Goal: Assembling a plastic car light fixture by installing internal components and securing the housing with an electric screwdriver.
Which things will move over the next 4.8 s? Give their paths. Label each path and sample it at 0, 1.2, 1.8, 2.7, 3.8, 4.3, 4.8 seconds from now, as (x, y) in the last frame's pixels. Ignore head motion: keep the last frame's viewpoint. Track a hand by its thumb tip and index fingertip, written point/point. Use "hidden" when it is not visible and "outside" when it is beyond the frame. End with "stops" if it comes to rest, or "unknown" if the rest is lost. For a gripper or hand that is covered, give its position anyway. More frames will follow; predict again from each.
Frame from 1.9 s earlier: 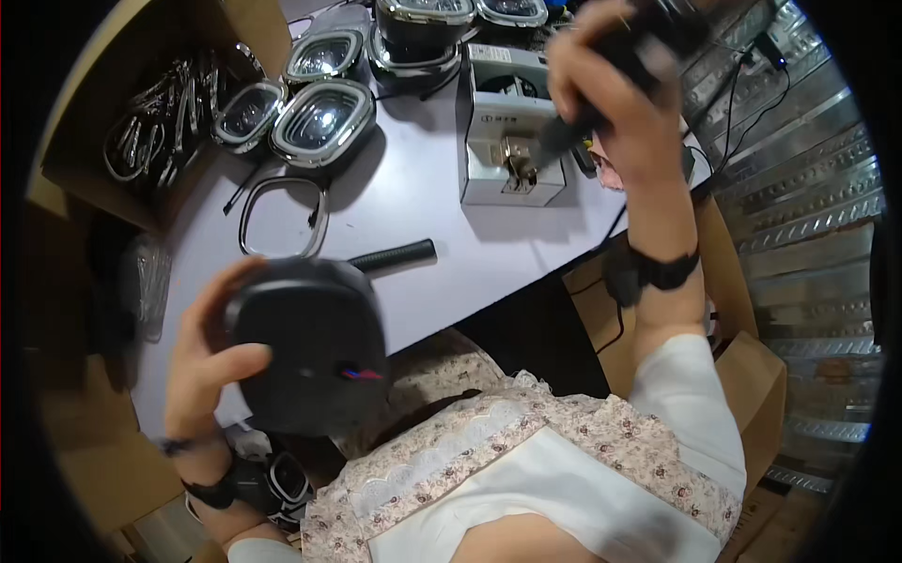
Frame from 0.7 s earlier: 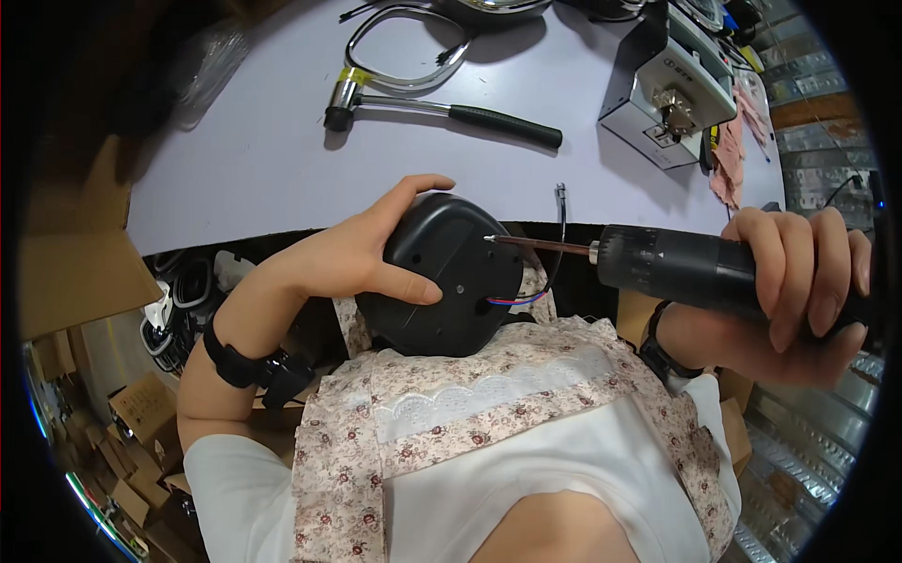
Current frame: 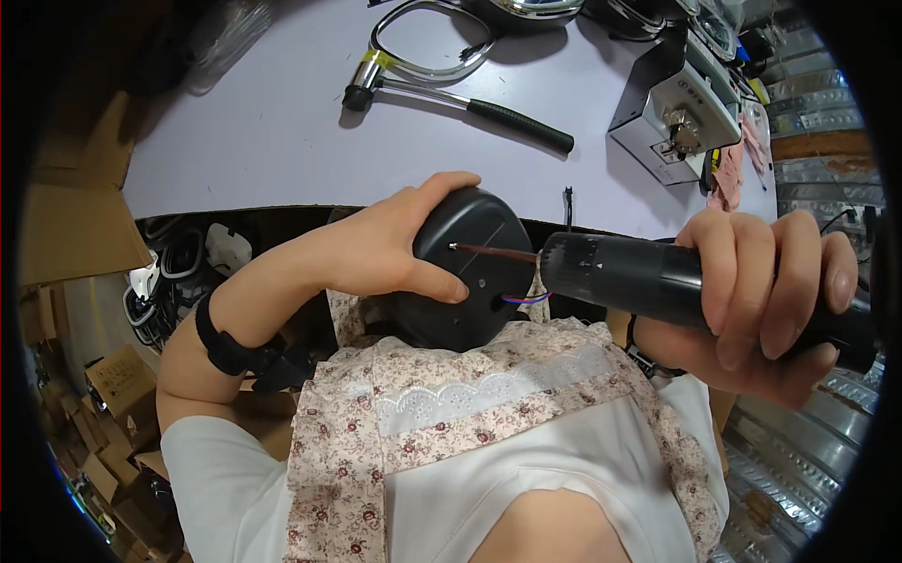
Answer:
black electric screwdriver: (684, 286) (816, 245) (805, 131) (743, 271) (673, 305) (698, 283) (825, 238)
black car light fixture with wires: (458, 270) (418, 276) (454, 268) (458, 267) (465, 278) (461, 266) (417, 273)
left hand: (452, 296)/(466, 187) (431, 243)/(396, 190) (456, 239)/(445, 185) (481, 252)/(457, 194) (482, 263)/(452, 206) (464, 250)/(452, 181) (418, 233)/(400, 192)
right hand: (809, 386)/(830, 302) (865, 274)/(873, 254) (790, 92)/(797, 82) (847, 355)/(854, 300) (693, 441)/(754, 355) (732, 427)/(798, 352) unknown

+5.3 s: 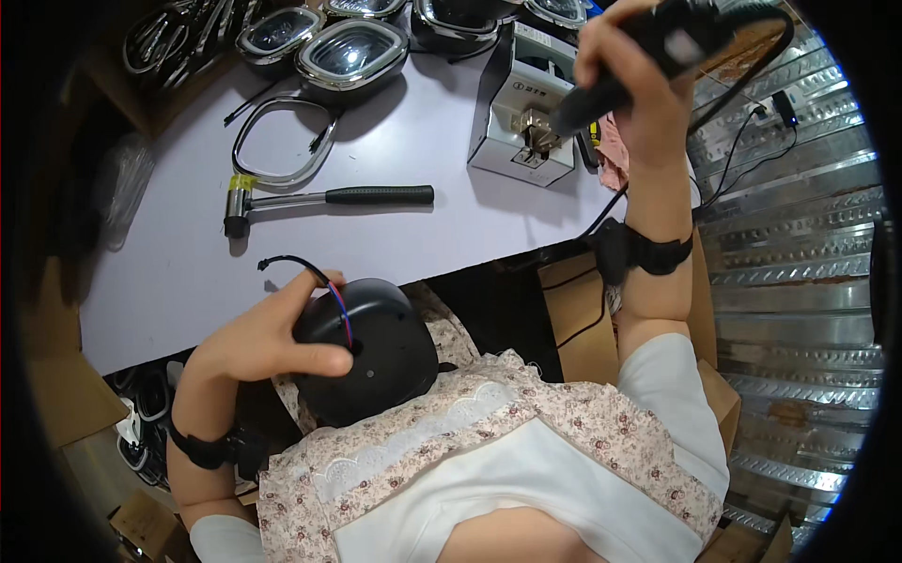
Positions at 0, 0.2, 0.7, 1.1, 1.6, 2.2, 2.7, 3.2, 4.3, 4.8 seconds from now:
black electric screwdriver: (634, 70) (629, 74) (571, 315) (565, 319) (490, 380) (444, 397) (465, 321) (489, 229) (598, 169) (649, 182)
black car light fixture with wires: (365, 352) (361, 358) (345, 359) (344, 359) (354, 364) (350, 375) (200, 491) hidden hidden hidden
left hand: (350, 359)/(341, 282) (376, 340)/(345, 283) (348, 337)/(332, 307) (349, 337)/(333, 308) (361, 344)/(343, 315) (352, 358)/(336, 333) (197, 517)/(198, 503) (293, 493)/(294, 498) (440, 49)/outside (461, 16)/outside
right hand: (594, 32)/(610, 20) (602, 40)/(608, 25) (718, 369)/(727, 295) (709, 381)/(720, 298) (526, 469)/(553, 406) (494, 472)/(505, 419) unknown

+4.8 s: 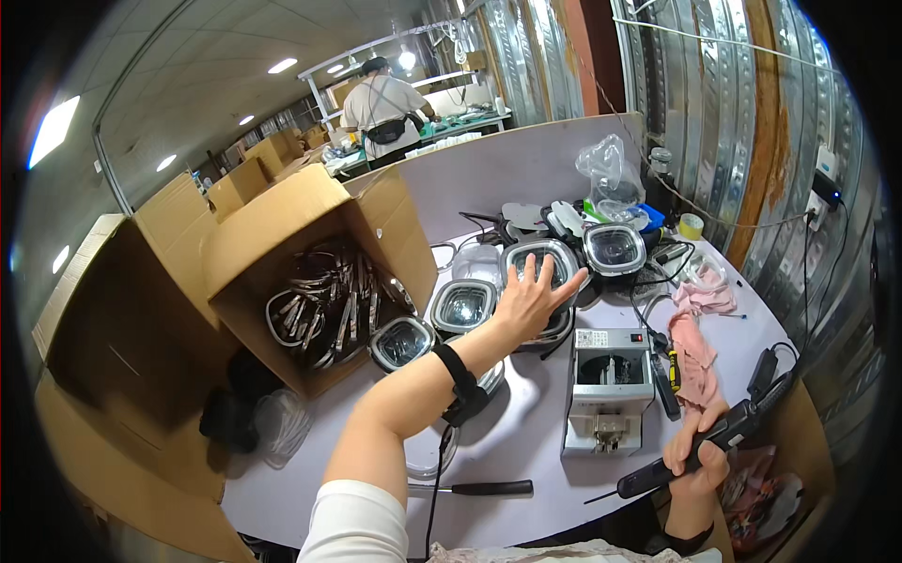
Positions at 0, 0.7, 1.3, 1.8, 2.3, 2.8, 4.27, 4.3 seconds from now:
black electric screwdriver: (686, 455) (708, 453) (703, 440) (646, 440) (662, 483) outside outside outside
black car light fixture with wires: (540, 276) (403, 373) outside outside stops
left hand: (540, 310)/(582, 269) (353, 377)/(383, 357) outside/(452, 523) outside/(475, 532) outside/(466, 537) outside/(469, 538) outside/(466, 545) outside/(463, 545)
right hand: (707, 448)/(708, 422) (740, 434)/(737, 413) (699, 416)/(709, 398) (621, 427)/(626, 408) (718, 454)/(706, 433) outside outside outside

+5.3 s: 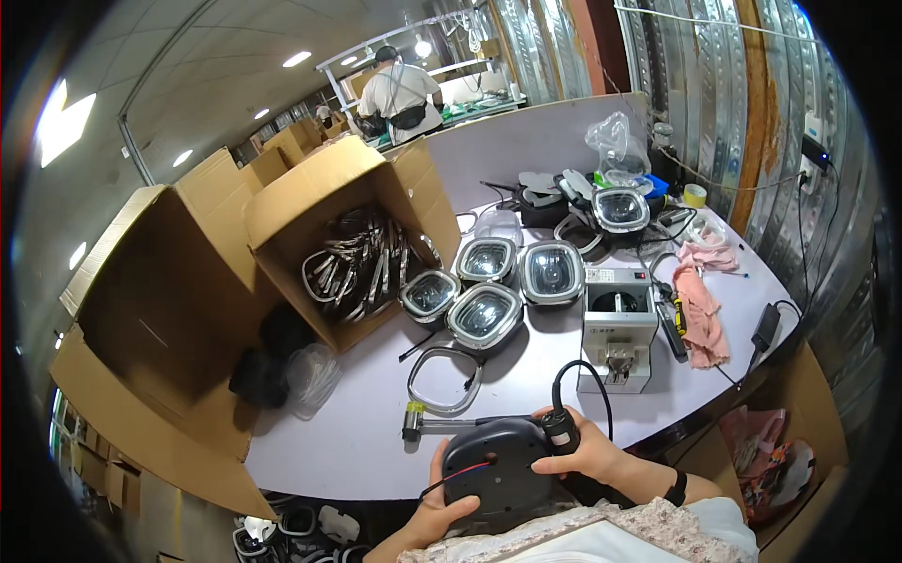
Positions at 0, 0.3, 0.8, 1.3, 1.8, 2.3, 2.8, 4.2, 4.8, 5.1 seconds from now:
black electric screwdriver: (565, 448) (553, 474) (544, 475) (644, 391) (669, 364) (667, 356) (698, 332) (696, 289) (690, 289) (684, 289)
black car light fixture with wires: (498, 473) (508, 501) (502, 497) (491, 478) (500, 482) (498, 480) (497, 489) (505, 472) stops
left hand: (476, 500)/(446, 451) (450, 538)/(459, 528) (506, 504)/(518, 457) (485, 454)/(495, 432) (496, 467)/(506, 443) (494, 466)/(503, 441) (494, 478)/(502, 448) (492, 465)/(502, 436) stops
right hand: (535, 472)/(537, 420) (535, 497)/(539, 448) (530, 501)/(530, 461) (636, 409)/(607, 377) (691, 349)/(668, 315) (694, 329)/(677, 301) (728, 304)/(718, 284) (757, 280)/(743, 260) (743, 282)/(728, 257) (734, 280)/(722, 255)

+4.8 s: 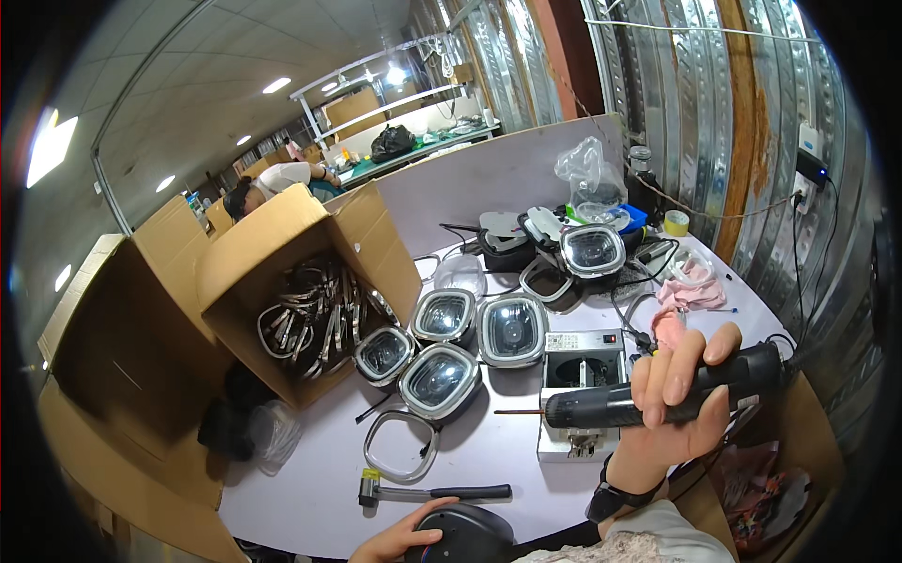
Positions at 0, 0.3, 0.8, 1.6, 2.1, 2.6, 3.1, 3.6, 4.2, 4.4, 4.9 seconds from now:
black electric screwdriver: (660, 397) (652, 394) (655, 394) (650, 391) (637, 390) (622, 387) (596, 374) (611, 416) (657, 410) (629, 414) (623, 422)
black car light fixture with wires: (461, 540) (460, 537) (461, 535) (461, 538) (459, 537) (462, 533) (457, 514) (459, 548) outside outside outside
left hand: (441, 536)/(457, 502) (440, 533)/(457, 498) (441, 532)/(457, 497) (440, 532)/(456, 498) (438, 526)/(456, 499) (440, 530)/(459, 496) (437, 534)/(454, 498) (441, 539)/(457, 505) (468, 560)/(488, 522) (467, 557)/(488, 522) (474, 562)/(491, 527)
right hand: (731, 394)/(716, 348) (720, 389)/(709, 346) (715, 385)/(708, 349) (704, 377)/(699, 340) (690, 378)/(688, 338) (661, 371)/(662, 332) (622, 359)/(621, 330) (673, 407)/(664, 360) (650, 383)/(654, 363) (566, 451)/(584, 407) (561, 430)/(572, 413)

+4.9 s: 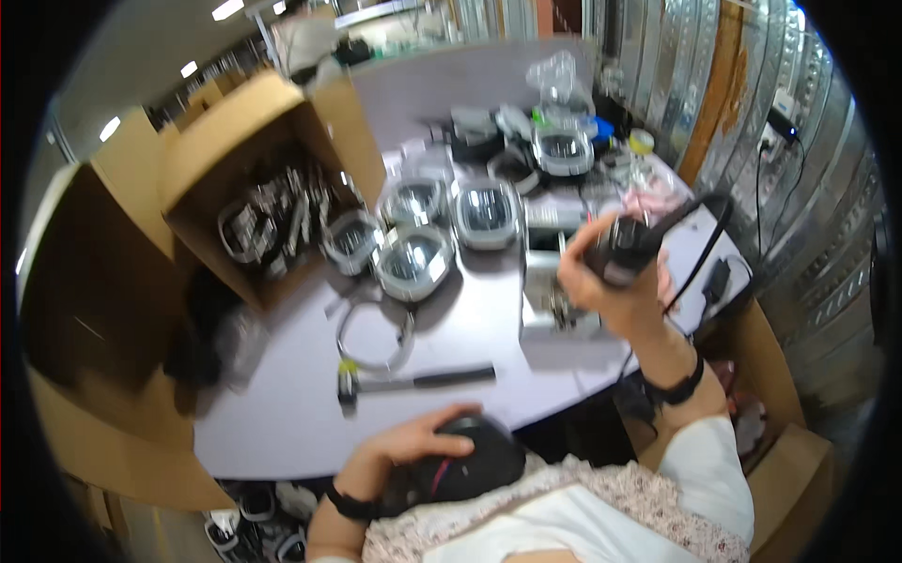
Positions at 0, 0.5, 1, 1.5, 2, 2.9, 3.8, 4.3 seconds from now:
black electric screwdriver: (615, 258) (590, 387) (536, 426) (493, 464) (506, 461) (480, 422) (605, 259) (627, 272)
black car light fixture with wires: (468, 459) (459, 471) (457, 476) (465, 480) (461, 475) (440, 476) (448, 472) (439, 490)
left hand: (470, 446)/(477, 411) (465, 466)/(464, 425) (462, 464)/(452, 433) (469, 472)/(459, 439) (464, 470)/(452, 432) (446, 471)/(445, 415) (445, 459)/(440, 420) (436, 488)/(442, 438)
right hand: (558, 267)/(567, 250) (682, 368)/(663, 326) (599, 451)/(589, 389) (513, 509)/(521, 455) (526, 516)/(529, 474) (473, 445)/(465, 417) (570, 241)/(573, 228) (636, 221)/(630, 211)

